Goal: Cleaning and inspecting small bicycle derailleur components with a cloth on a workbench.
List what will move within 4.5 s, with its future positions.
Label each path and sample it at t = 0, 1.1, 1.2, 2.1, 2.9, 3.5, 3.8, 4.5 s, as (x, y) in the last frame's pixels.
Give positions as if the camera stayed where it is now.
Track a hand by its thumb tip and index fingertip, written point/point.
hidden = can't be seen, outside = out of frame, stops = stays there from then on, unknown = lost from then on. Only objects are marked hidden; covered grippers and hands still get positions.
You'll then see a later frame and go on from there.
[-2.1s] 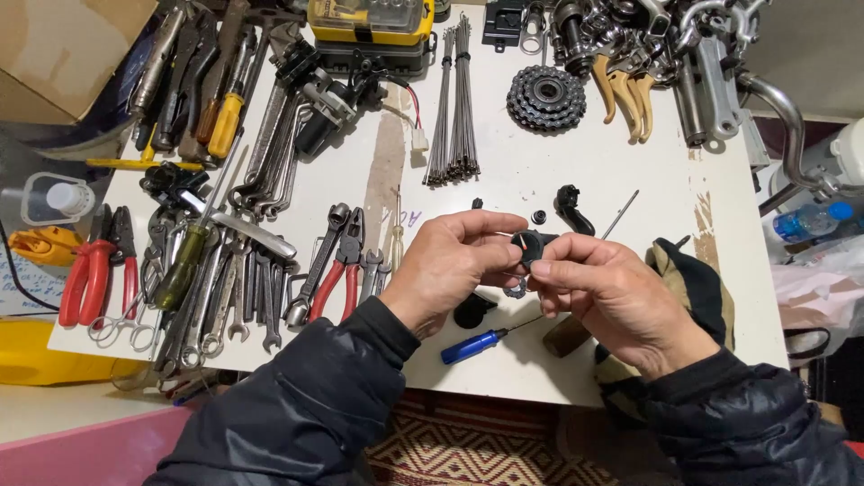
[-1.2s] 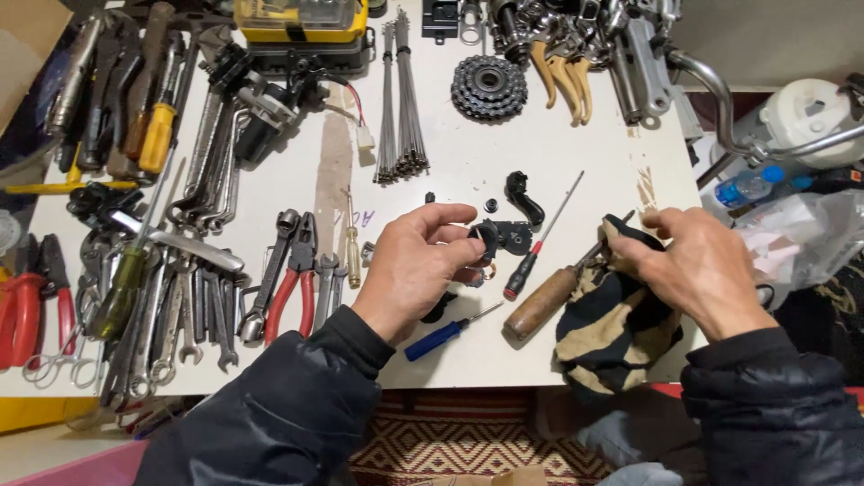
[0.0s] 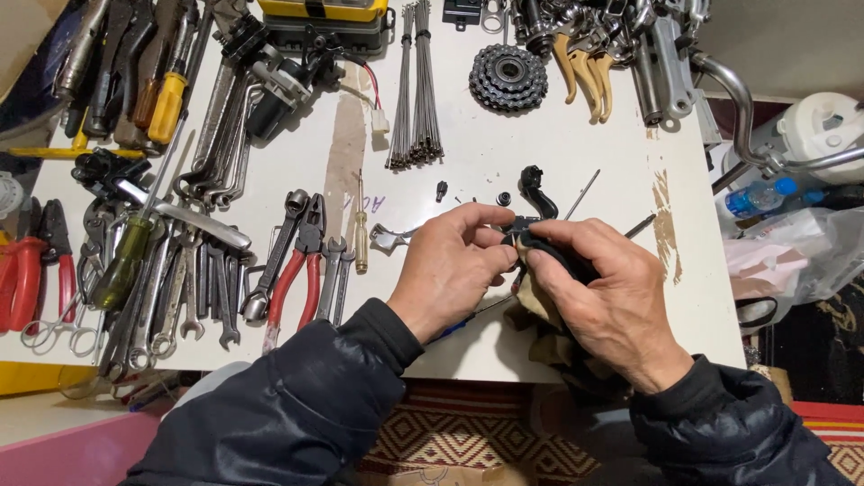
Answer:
right hand: (534, 255)/(532, 229) (536, 260)/(536, 253) (540, 252)/(537, 243) (540, 246)/(538, 241) (541, 246)/(539, 241) (545, 235)/(543, 227) (542, 238)/(539, 230) (540, 246)/(535, 234)

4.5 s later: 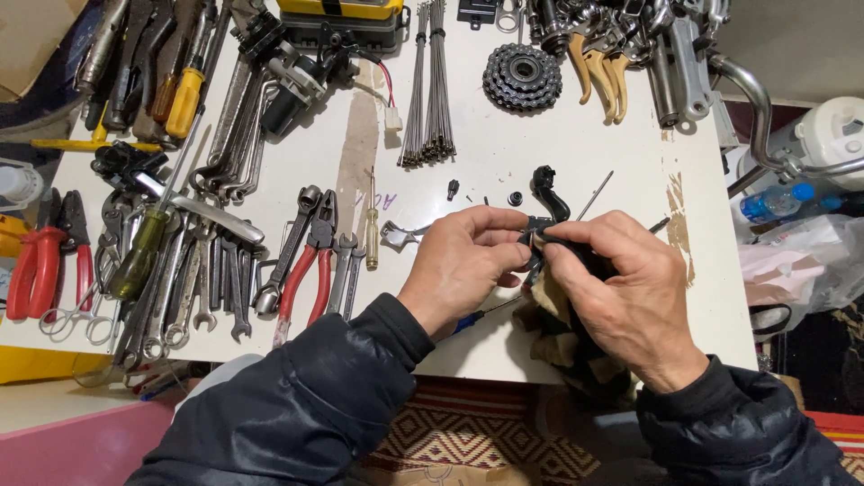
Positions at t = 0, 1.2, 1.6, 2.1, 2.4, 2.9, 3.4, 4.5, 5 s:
black and tan cloth: (556, 320) (556, 323) (550, 327) (548, 330) (549, 331) (558, 333) (596, 331) (585, 348) (585, 348)
left hand: (528, 253)/(530, 223) (525, 264)/(537, 229) (516, 264)/(530, 231) (512, 266)/(527, 229) (512, 264)/(528, 229) (517, 266)/(527, 230) (523, 268)/(522, 233) (533, 275)/(533, 244) (531, 263)/(531, 248)
right hand: (553, 247)/(549, 234) (550, 243)/(545, 232) (553, 252)/(542, 243) (541, 256)/(532, 242) (548, 265)/(534, 252) (555, 271)/(540, 261) (608, 260)/(600, 251) (543, 280)/(529, 236) (547, 284)/(537, 243)

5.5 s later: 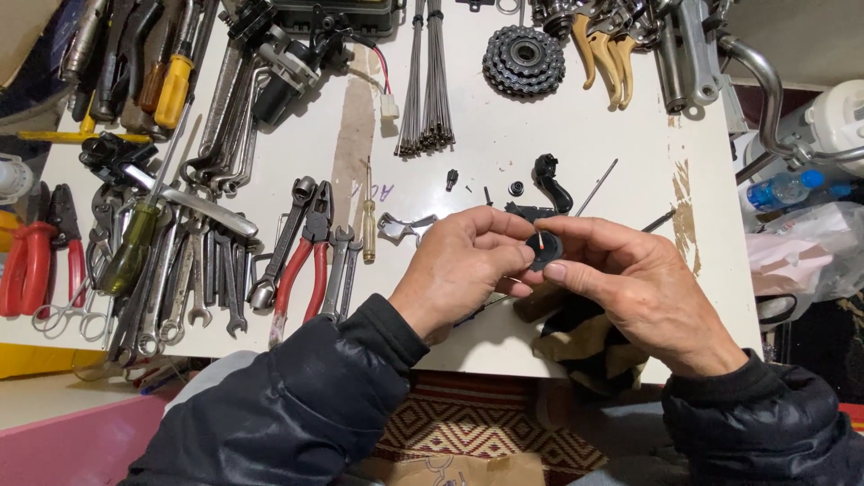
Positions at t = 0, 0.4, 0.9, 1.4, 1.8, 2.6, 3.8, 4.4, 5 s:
small round black plastic dial: (543, 248) (543, 249) (539, 249) (541, 240) (545, 236) (540, 232) stops
left hand: (531, 255)/(534, 239) (534, 255)/(535, 241) (529, 256)/(540, 227) (537, 259)/(546, 210) (547, 257)/(536, 192) (544, 261)/(535, 181) (536, 257)/(534, 188) stops
right hand: (548, 272)/(533, 226) (549, 269)/(531, 226) (548, 263)/(545, 248) (555, 254)/(553, 244) (558, 254)/(558, 236) (569, 255)/(559, 216) (562, 257)/(550, 226) (567, 251)/(552, 223) (571, 245)/(550, 225)

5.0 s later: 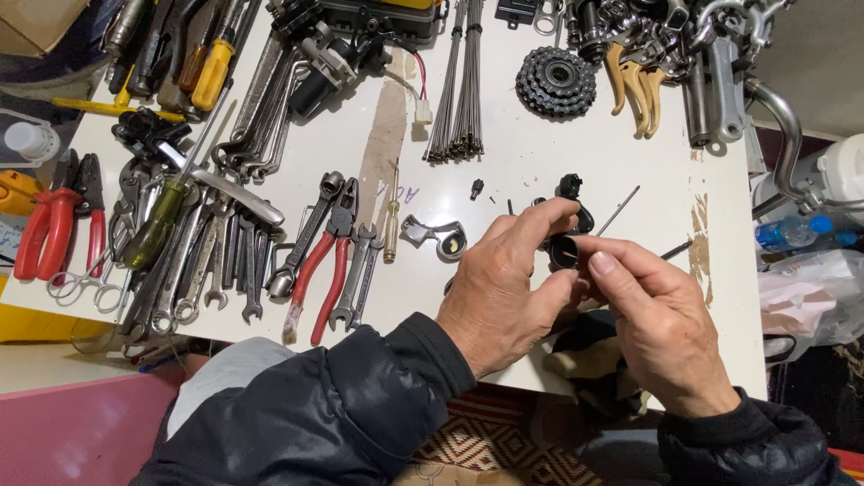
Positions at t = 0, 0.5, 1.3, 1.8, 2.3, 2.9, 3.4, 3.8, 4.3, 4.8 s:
small round black plastic dial: (564, 251) (566, 258) (566, 261) (567, 262) (565, 260) (556, 265) (538, 267) stops
left hand: (569, 278)/(573, 209) (572, 283)/(570, 209) (569, 286)/(570, 218) (567, 286)/(570, 217) (568, 287)/(570, 221) (558, 291)/(566, 233) (433, 244)/(448, 198) (406, 233)/(427, 232) (426, 214)/(436, 217) (423, 225)/(440, 231)
right hand: (598, 263)/(576, 243) (594, 258)/(576, 254) (595, 254)/(577, 253) (597, 251)/(574, 261) (600, 253)/(574, 255) (581, 274)/(568, 256) (557, 271)/(547, 260) (553, 263)/(545, 251) (561, 266)/(550, 251) (559, 268)/(549, 256)

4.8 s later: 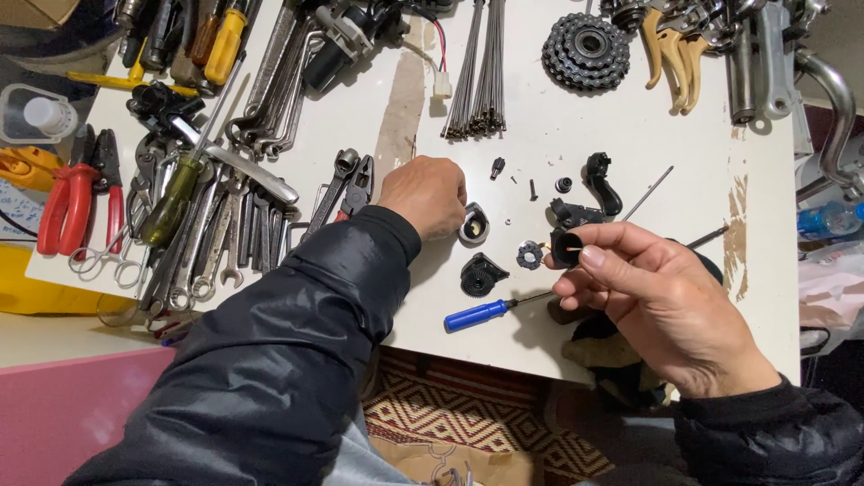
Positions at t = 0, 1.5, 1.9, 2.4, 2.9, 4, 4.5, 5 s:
small round black plastic dial: (566, 248) (586, 246) (585, 249) stops
silver shifter housing with clamp: (473, 224) (528, 230) stops
left hand: (442, 206)/(459, 213) (498, 225)/(512, 224) (502, 229)/(510, 227) (503, 230)/(515, 217) (502, 232)/(523, 232) (494, 248)/(501, 212) (498, 250)/(510, 217) (497, 251)/(513, 216)
right hand: (587, 254)/(576, 241) (606, 252)/(594, 236) (606, 251)/(593, 238) (603, 254)/(591, 240) (601, 255)/(589, 241) (600, 257)/(587, 244) stops

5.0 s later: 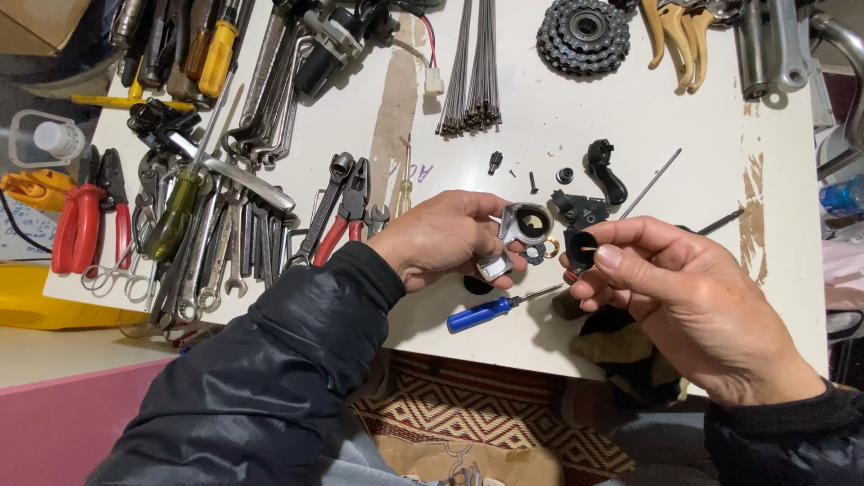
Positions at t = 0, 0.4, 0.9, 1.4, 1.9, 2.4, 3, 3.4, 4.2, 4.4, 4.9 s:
silver shifter housing with clamp: (516, 234) (516, 233) (525, 231) (526, 230) (531, 228) (532, 227) (534, 226) (537, 225) (544, 223) (548, 224) (552, 223)
left hand: (495, 250)/(512, 211) (496, 249)/(515, 211) (512, 253)/(532, 200) (515, 261)/(541, 213) (528, 262)/(548, 212) (528, 257)/(546, 206) (533, 258)/(545, 207) (532, 254)/(547, 204) (537, 255)/(560, 215) (536, 257)/(562, 210) (563, 242)/(572, 213)
right hand: (602, 253)/(585, 242) (601, 254)/(586, 240) (587, 257)/(579, 242) (571, 267)/(575, 228) (568, 270)/(571, 230) (613, 247)/(590, 226) (619, 242)/(597, 226) (607, 242)/(596, 226) (573, 263)/(601, 209) (574, 264)/(603, 211) (574, 263)/(608, 206)

